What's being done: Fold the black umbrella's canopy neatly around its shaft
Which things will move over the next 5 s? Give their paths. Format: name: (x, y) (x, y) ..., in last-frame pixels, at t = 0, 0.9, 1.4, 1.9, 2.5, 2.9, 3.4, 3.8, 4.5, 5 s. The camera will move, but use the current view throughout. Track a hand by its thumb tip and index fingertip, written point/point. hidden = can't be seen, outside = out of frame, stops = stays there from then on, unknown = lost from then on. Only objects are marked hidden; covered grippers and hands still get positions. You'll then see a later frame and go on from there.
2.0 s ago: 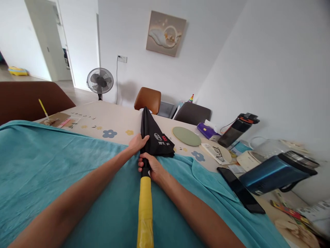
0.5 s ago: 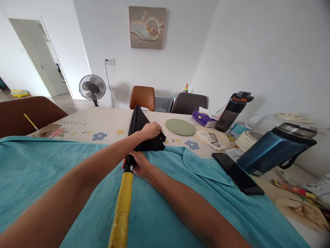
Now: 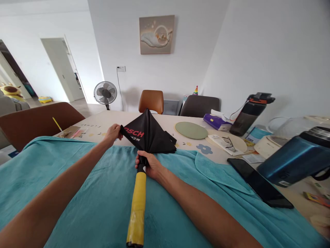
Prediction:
black umbrella with yellow handle: (145, 145) (145, 145) (149, 136) (149, 141) (143, 146) (145, 145) stops
left hand: (120, 129)/(121, 129) (138, 143)/(143, 141) (147, 141)/(149, 141) (143, 137)/(145, 139) unknown
right hand: (138, 152)/(139, 155) (139, 151)/(139, 156) (144, 141)/(143, 143) (142, 150)/(144, 152) (135, 156)/(135, 158) (138, 155)/(139, 156) (137, 155)/(139, 156) (138, 155)/(138, 155) (138, 153)/(140, 157) (140, 155)/(141, 157)

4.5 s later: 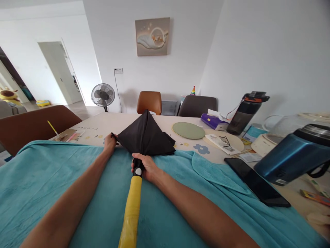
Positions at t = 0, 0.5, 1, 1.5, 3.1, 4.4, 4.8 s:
left hand: (116, 138)/(119, 137) (113, 139)/(117, 137) (139, 146)/(144, 144) (138, 150)/(139, 152) unknown

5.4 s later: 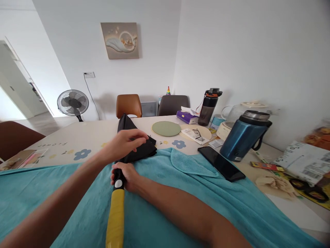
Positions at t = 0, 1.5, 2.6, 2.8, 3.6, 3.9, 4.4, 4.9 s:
black umbrella with yellow handle: (122, 153) (123, 151) (118, 150) (120, 151) (119, 159) (121, 156) (123, 154) (123, 154)
left hand: (143, 140)/(147, 139) (93, 152)/(96, 154) unknown
right hand: (113, 167)/(115, 169) (114, 162)/(116, 166) (106, 161)/(108, 164) (109, 165)/(112, 167) (104, 176)/(107, 175) (108, 173)/(110, 173) (111, 170)/(112, 168) (113, 164)/(114, 165)

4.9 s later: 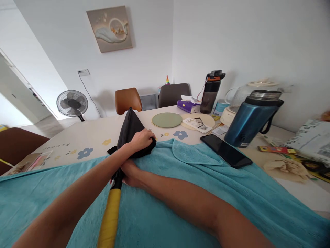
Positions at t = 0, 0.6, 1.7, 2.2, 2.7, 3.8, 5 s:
black umbrella with yellow handle: (123, 149) (123, 149) (122, 151) (118, 148) (119, 156) (109, 176) (109, 174)
left hand: (150, 139)/(156, 141) (99, 140)/(100, 137) (116, 147)/(120, 140) unknown
right hand: (114, 161)/(115, 161) (113, 160)/(114, 164) (113, 163)/(114, 164) (110, 158)/(107, 162) (108, 170)/(112, 169) (90, 199)/(98, 193) (97, 180)/(88, 194)

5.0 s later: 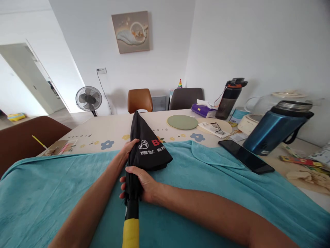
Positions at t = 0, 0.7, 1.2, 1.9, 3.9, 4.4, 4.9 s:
black umbrella with yellow handle: (134, 165) (136, 160) (138, 157) (136, 157) (139, 152) (139, 155) (141, 156)
left hand: (139, 140)/(139, 143) (155, 140)/(163, 139) (151, 130)/(156, 130) (104, 141)/(104, 142) unknown
right hand: (128, 169)/(122, 180) (129, 167)/(128, 169) (131, 165)/(130, 167) (132, 161)/(129, 169) (131, 158)/(130, 162) (132, 165)/(133, 165) (136, 157)/(136, 160)

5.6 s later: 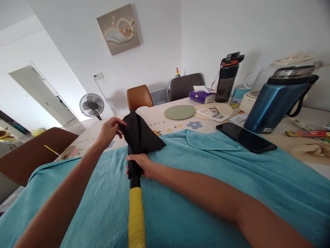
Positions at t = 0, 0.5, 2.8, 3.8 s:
black umbrella with yellow handle: (135, 149) (133, 148) (135, 140) (134, 147)
left hand: (121, 127)/(124, 124) (107, 149)/(110, 148) (136, 151)/(133, 154) (131, 136)/(140, 142)
right hand: (127, 159)/(129, 160) (126, 157)/(128, 161) (128, 148)/(130, 150) (127, 156)/(127, 158)

